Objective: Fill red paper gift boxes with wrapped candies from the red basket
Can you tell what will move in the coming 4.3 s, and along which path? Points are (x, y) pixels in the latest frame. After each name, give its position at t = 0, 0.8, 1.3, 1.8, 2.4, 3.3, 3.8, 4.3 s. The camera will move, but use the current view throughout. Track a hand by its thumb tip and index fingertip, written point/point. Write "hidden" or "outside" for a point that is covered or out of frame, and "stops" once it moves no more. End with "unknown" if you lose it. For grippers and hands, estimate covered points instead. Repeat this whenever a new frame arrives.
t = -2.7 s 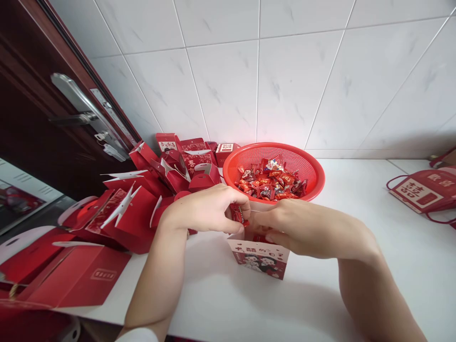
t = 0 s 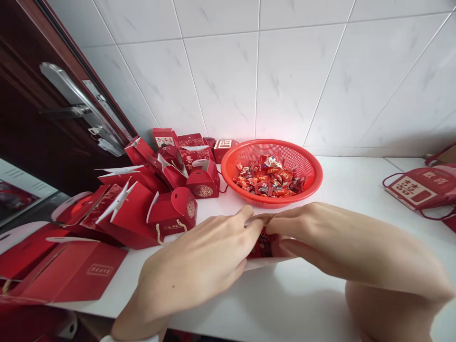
red gift box with wedding couple print: (264, 249) (263, 223) (265, 226) (270, 227) (275, 235) stops
left hand: (241, 247)/(261, 236) (251, 206)/(258, 200) (252, 210)/(270, 187) (262, 206)/(255, 206) (272, 209)/(261, 208) (269, 207)/(274, 207) (269, 206)/(269, 203) (265, 208)/(261, 212)

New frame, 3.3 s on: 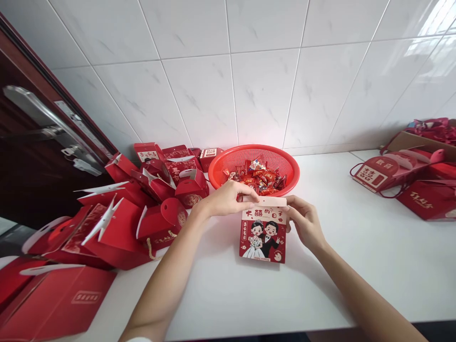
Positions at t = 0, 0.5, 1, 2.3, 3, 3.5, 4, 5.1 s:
red gift box with wedding couple print: (263, 232) (262, 230) (262, 231) (334, 193) (353, 177) (361, 169) (365, 171) (365, 171)
left hand: (256, 205)/(260, 205) (255, 205)/(256, 202) (252, 206)/(249, 211) (261, 196)/(261, 189) (257, 197)/(261, 196) (257, 197)/(261, 197) (256, 199)/(260, 198) (127, 197)/(133, 187)
right hand: (282, 205)/(279, 207) (278, 205)/(286, 221) (277, 205)/(285, 222) (360, 172)/(362, 185) unknown

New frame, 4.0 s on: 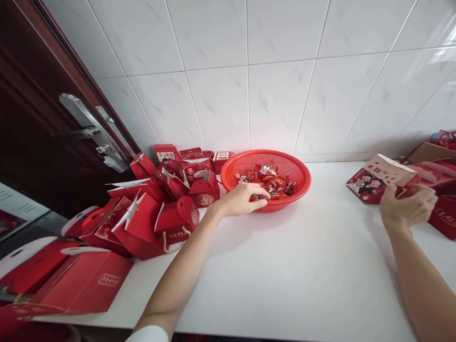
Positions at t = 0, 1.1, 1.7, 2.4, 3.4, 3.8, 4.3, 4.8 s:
small red gift box with rope handle: (176, 219) (176, 219) (182, 224) (257, 239) (267, 251) (267, 252) (272, 245) (268, 245)
left hand: (267, 202)/(270, 202) (152, 192)/(157, 184) (186, 224)/(184, 201) (250, 252)/(255, 267) (250, 248)/(270, 223) (241, 253)/(264, 212) (241, 251)/(261, 217) (269, 261)/(257, 217)
right hand: (384, 184)/(400, 180) (251, 267)/(247, 273) (251, 263)/(248, 270) (280, 224)/(272, 214) (275, 238)/(271, 243) (276, 246)/(255, 249) (281, 221)/(294, 230) (291, 232)/(292, 229)

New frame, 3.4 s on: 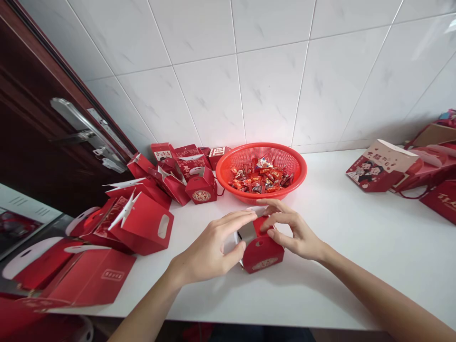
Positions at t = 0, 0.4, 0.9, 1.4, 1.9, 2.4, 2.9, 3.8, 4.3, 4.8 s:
small red gift box with rope handle: (260, 243) (260, 244) (265, 237) (262, 237) (261, 245) (259, 227) (255, 228) stops
orange-red wrapped candy: hidden hidden hidden hidden hidden hidden hidden hidden (257, 168) (263, 161)
left hand: (242, 241)/(261, 216) (234, 246)/(256, 206) (235, 244)/(254, 211) (262, 253)/(251, 211) (270, 273)/(251, 218) (263, 241)/(254, 212) (249, 170)/(251, 169) (254, 182)/(253, 183) (259, 171)/(257, 174) (261, 161)/(266, 158)
right hand: (267, 230)/(263, 235) (268, 239)/(247, 242) (272, 213)/(286, 222) (283, 224)/(286, 221) (268, 220)/(279, 234) (292, 210)/(302, 232) (283, 228)/(289, 241) (282, 222)/(283, 230) (282, 223)/(280, 233) (293, 211)/(292, 213)

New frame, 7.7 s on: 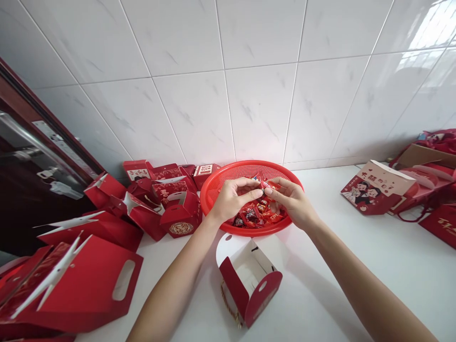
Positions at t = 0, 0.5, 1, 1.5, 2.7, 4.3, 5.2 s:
orange-red wrapped candy: (273, 186) (277, 187) (278, 186) (276, 182) (276, 184) (281, 181) (283, 180)
dark and silver wrapped candy: (263, 185) (264, 187) (263, 188) (266, 180) (262, 182) (270, 178) (273, 177)
left hand: (265, 192)/(264, 187) (264, 191)/(265, 185) (263, 195)/(265, 191) (262, 183)/(261, 176) (267, 189)/(267, 187) unknown
right hand: (264, 188)/(265, 189) (267, 184)/(272, 191) (267, 184)/(270, 188) (275, 174)/(275, 182) (266, 184)/(270, 190) (269, 182)/(271, 178) (271, 181)/(274, 179)

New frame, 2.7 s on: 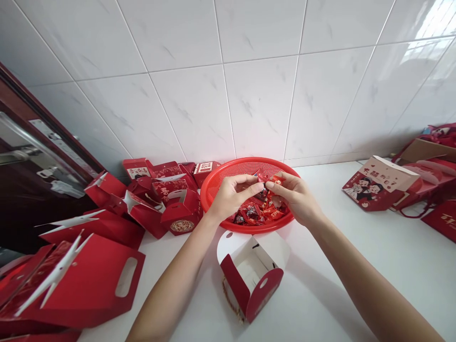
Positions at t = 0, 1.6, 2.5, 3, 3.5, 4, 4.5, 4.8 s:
dark and silver wrapped candy: (262, 180) (270, 175) stops
red and white wrapped candy: hidden hidden hidden hidden (244, 187) (246, 177) (258, 174) (259, 176)
right hand: (267, 181)/(271, 187) (270, 179)/(272, 175) (271, 178)/(274, 176) (271, 178)/(274, 176) (271, 180)/(274, 177) (270, 180)/(270, 174) stops

